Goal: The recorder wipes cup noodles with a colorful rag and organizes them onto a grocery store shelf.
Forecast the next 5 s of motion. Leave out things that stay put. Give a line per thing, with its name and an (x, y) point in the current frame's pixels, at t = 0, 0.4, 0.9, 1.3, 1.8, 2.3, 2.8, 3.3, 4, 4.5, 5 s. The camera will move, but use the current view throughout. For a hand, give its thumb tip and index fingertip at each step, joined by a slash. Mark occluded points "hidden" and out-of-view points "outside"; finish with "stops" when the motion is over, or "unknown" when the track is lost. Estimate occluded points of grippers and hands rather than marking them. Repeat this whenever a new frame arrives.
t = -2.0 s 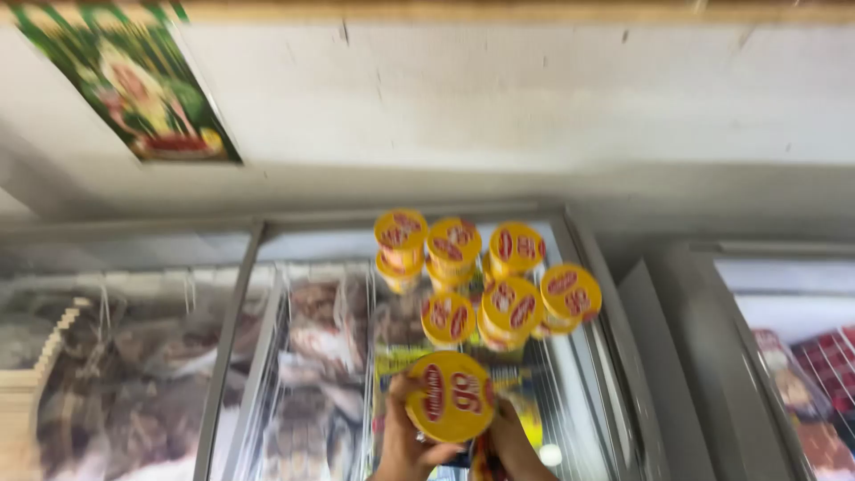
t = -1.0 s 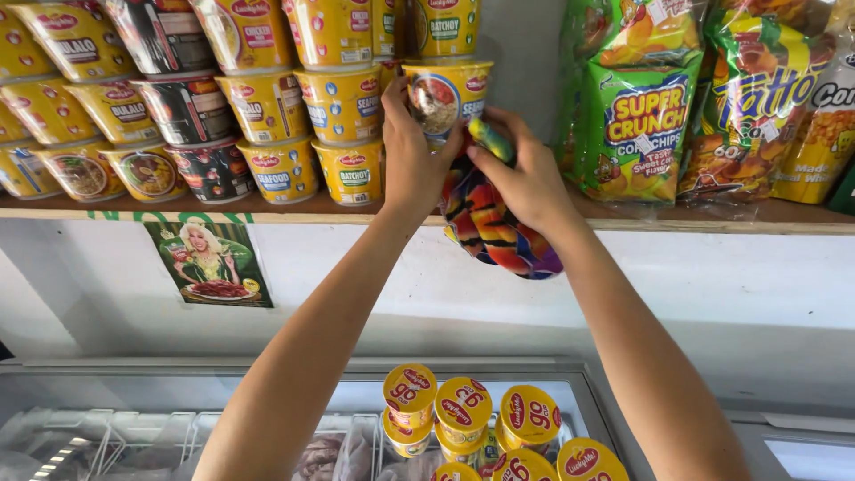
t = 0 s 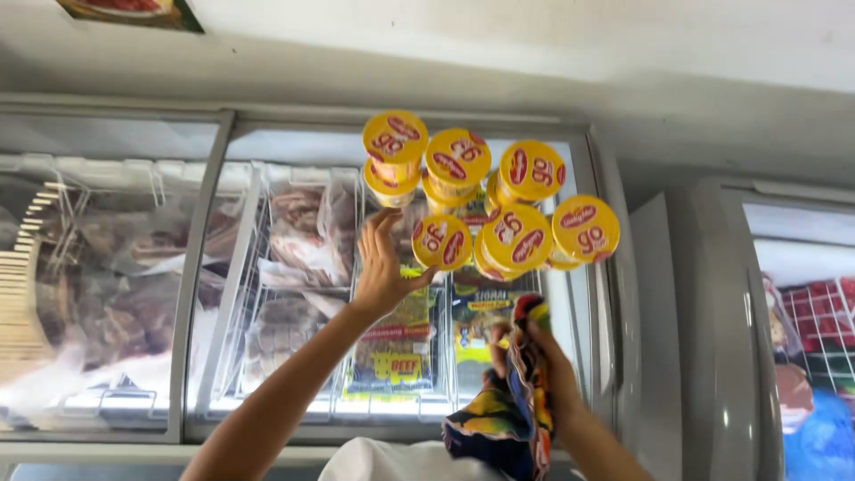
colorful rag: (508, 408) (475, 420) (432, 289) (419, 272) (423, 267) (430, 267) (436, 276) (430, 267) (434, 276) (491, 336) (479, 332)
yellow Batchoy noodle cup: (441, 244) (439, 250) hidden hidden hidden hidden hidden hidden hidden (428, 283) (454, 328)
left hand: (435, 268)/(402, 214) (455, 275)/(416, 223) (413, 299)/(402, 276) (414, 290)/(399, 268) (425, 299)/(405, 273) (425, 294)/(398, 269) (430, 298)/(405, 272) (439, 303)/(406, 269) (423, 295)/(407, 270) (448, 315)/(435, 252) (448, 307)/(460, 295)
right hand: (531, 324)/(498, 334) (514, 365)/(481, 356) (392, 315)/(389, 274) (381, 282)/(388, 242) (376, 283)/(378, 240) (386, 274)/(392, 234) (407, 278)/(413, 238) (385, 245)/(396, 225) (386, 290)/(382, 265) (548, 322)/(513, 305) (476, 329)/(488, 290)

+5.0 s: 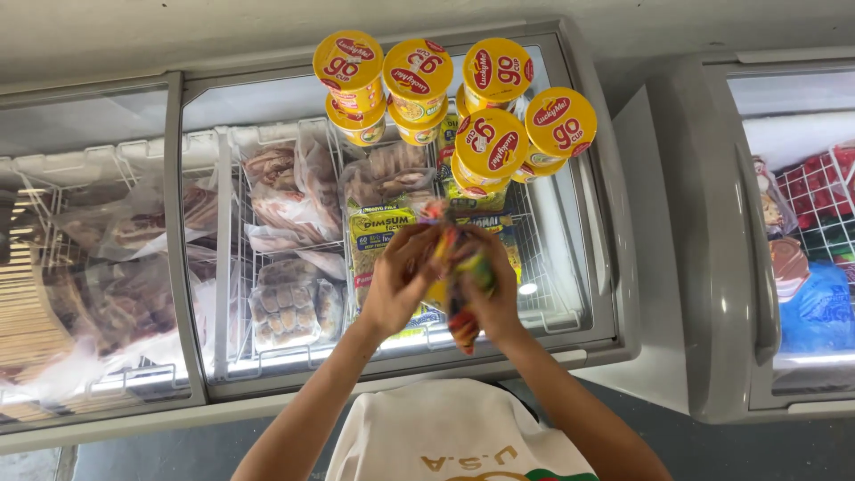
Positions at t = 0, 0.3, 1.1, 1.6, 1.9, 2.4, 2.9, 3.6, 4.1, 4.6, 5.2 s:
colorful rag: (464, 274) (466, 278) (473, 280) (465, 268) (468, 314) (470, 334) (441, 275) (468, 275) (458, 274) (470, 376) (493, 322)
yellow Batchoy noodle cup: (438, 274) (440, 269) (453, 282) (434, 265) (456, 273) (465, 280) hidden hidden hidden (462, 313) (445, 280)
left hand: (429, 254)/(440, 240) (443, 271)/(446, 230) (436, 266)/(444, 236) (411, 248)/(433, 222) (445, 286)/(434, 228) (438, 302)/(452, 244) (404, 248)/(428, 235) (427, 283)/(426, 249) (429, 281)/(442, 254) (455, 322)/(484, 271) (409, 257)/(399, 224)
right hand: (460, 272)/(468, 230) (451, 284)/(465, 248) (484, 264)/(470, 241) (472, 274)/(490, 239) (495, 250)/(454, 245) (519, 243)/(468, 231) (458, 288)/(454, 241) (450, 304)/(466, 267) (434, 316)/(441, 285) (503, 263)/(463, 253) (498, 269)/(494, 232)

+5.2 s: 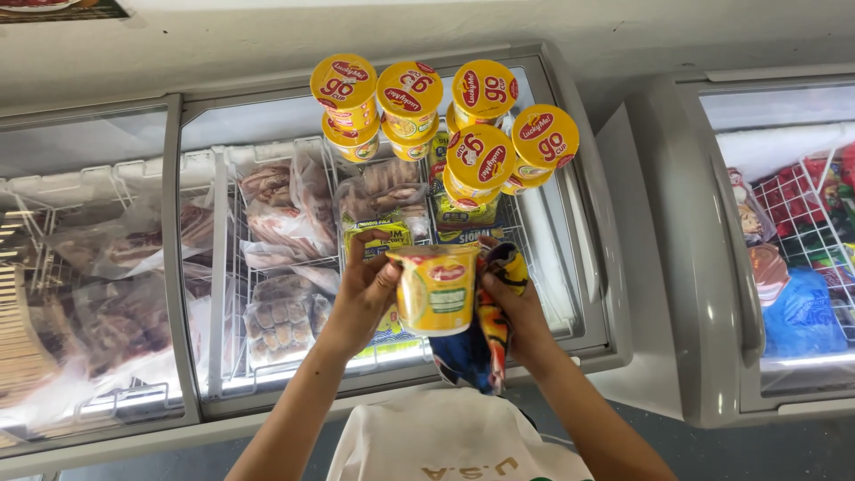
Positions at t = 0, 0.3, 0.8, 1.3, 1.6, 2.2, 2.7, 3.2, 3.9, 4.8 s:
colorful rag: (484, 327) (466, 304) outside hidden outside (576, 233) (578, 404) (492, 307) (448, 326) (452, 319)
yellow Batchoy noodle cup: (436, 289) (419, 258) hidden hidden hidden hidden hidden hidden hidden hidden
small yellow Seafood noodle cup: (480, 158) (480, 158) (480, 158) (480, 158) (480, 158) (480, 158) (475, 189) (431, 293) hidden hidden
right hand: (485, 275)/(480, 242) (462, 272)/(471, 247) outside unknown

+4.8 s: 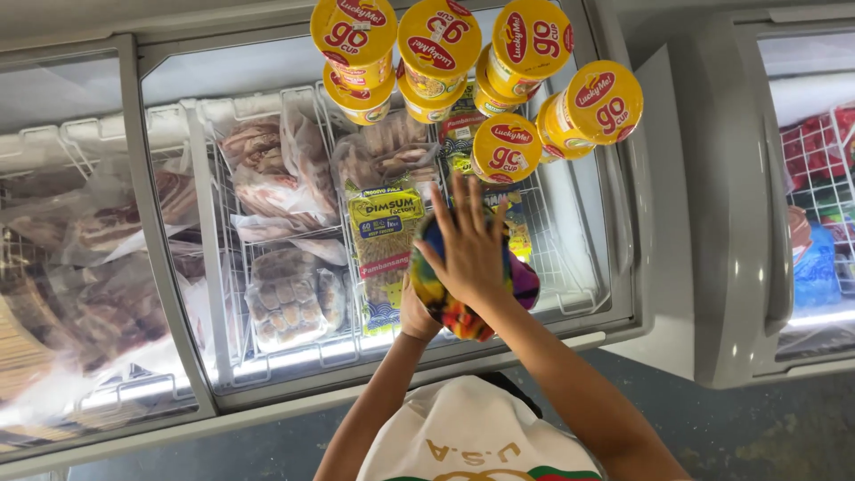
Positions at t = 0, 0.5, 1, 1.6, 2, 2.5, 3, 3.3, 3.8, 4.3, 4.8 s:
colorful rag: (468, 278) (449, 288) (448, 295) (479, 286) (602, 287) (638, 307) (662, 326) (645, 329) (625, 339) (633, 367) (670, 329)
small yellow Seafood noodle cup: hidden hidden hidden (447, 286) (477, 306) (498, 293) (527, 275) (550, 260) (566, 295) (554, 289) (524, 275)
left hand: (466, 294)/(446, 252) (419, 266)/(438, 246) (414, 269)/(436, 253) (469, 295)/(441, 251) (474, 330)/(489, 278) (472, 259)/(458, 227) (428, 241)/(455, 238) (501, 267)/(486, 216) (526, 303)/(513, 234) (488, 296)/(480, 227) (437, 239)/(495, 232)
right hand: (415, 240)/(436, 184) (411, 255)/(425, 212) (460, 241)/(478, 238) (475, 232)/(481, 226) (565, 268)/(572, 237) (487, 317)/(481, 275) (483, 316)/(492, 282) (514, 267)/(510, 225) (525, 249)/(497, 226) (501, 280)/(500, 229) (513, 299)/(514, 286)

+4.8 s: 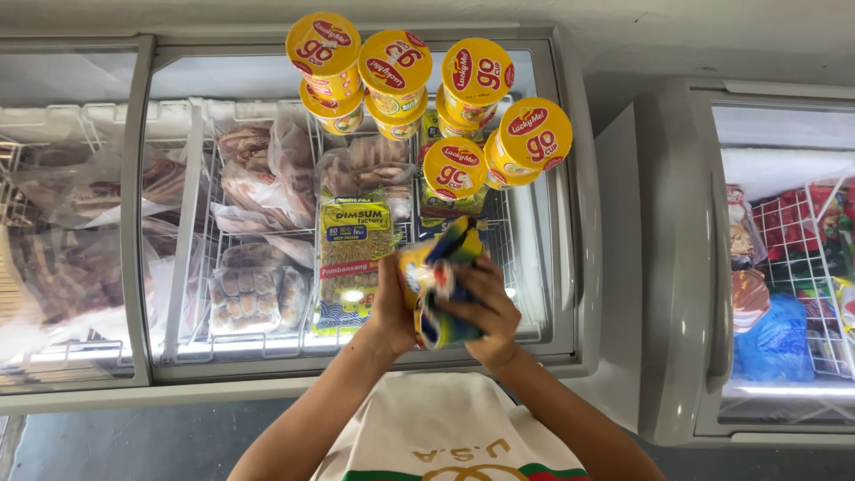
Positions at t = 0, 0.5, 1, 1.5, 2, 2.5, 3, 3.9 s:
colorful rag: (448, 287) (445, 307) (469, 277) (472, 278) (472, 278) hidden hidden (433, 292)
small yellow Seafood noodle cup: (425, 274) (414, 280) (371, 258) (385, 248) outside outside outside hidden
left hand: (390, 251)/(445, 252) (387, 253)/(438, 271) (393, 279)/(356, 220) (398, 276)/(361, 236) outside outside outside (429, 69)/outside
right hand: (443, 311)/(440, 297) (441, 341)/(430, 326) (482, 269)/(509, 244) (436, 301)/(431, 269) outside unknown

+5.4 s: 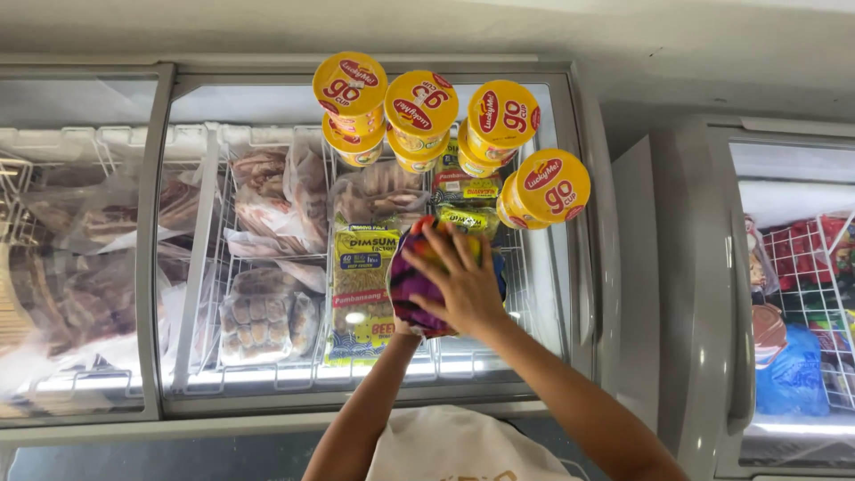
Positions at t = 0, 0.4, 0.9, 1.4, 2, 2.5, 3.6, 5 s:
colorful rag: (441, 278) (426, 263) (428, 244) (427, 242) (455, 285) (515, 311) (532, 404) (515, 414)
yellow Lucky Me noodle cup: hidden hidden hidden hidden (435, 259) (444, 251) (475, 374) (440, 352)
left hand: (403, 272)/(414, 248) (416, 281)/(428, 258) (388, 286)/(410, 257) (420, 278)/(432, 255) (436, 269)/(426, 246) (459, 283)/(457, 226) (492, 414)/(519, 348) (387, 313)/(450, 323)
right hand: (411, 297)/(400, 256) (377, 310)/(391, 252) (363, 287)/(384, 227) (396, 264)/(406, 205) (459, 318)/(454, 285) (525, 313)/(513, 291) (497, 321)/(479, 300) (463, 408)/(470, 371)

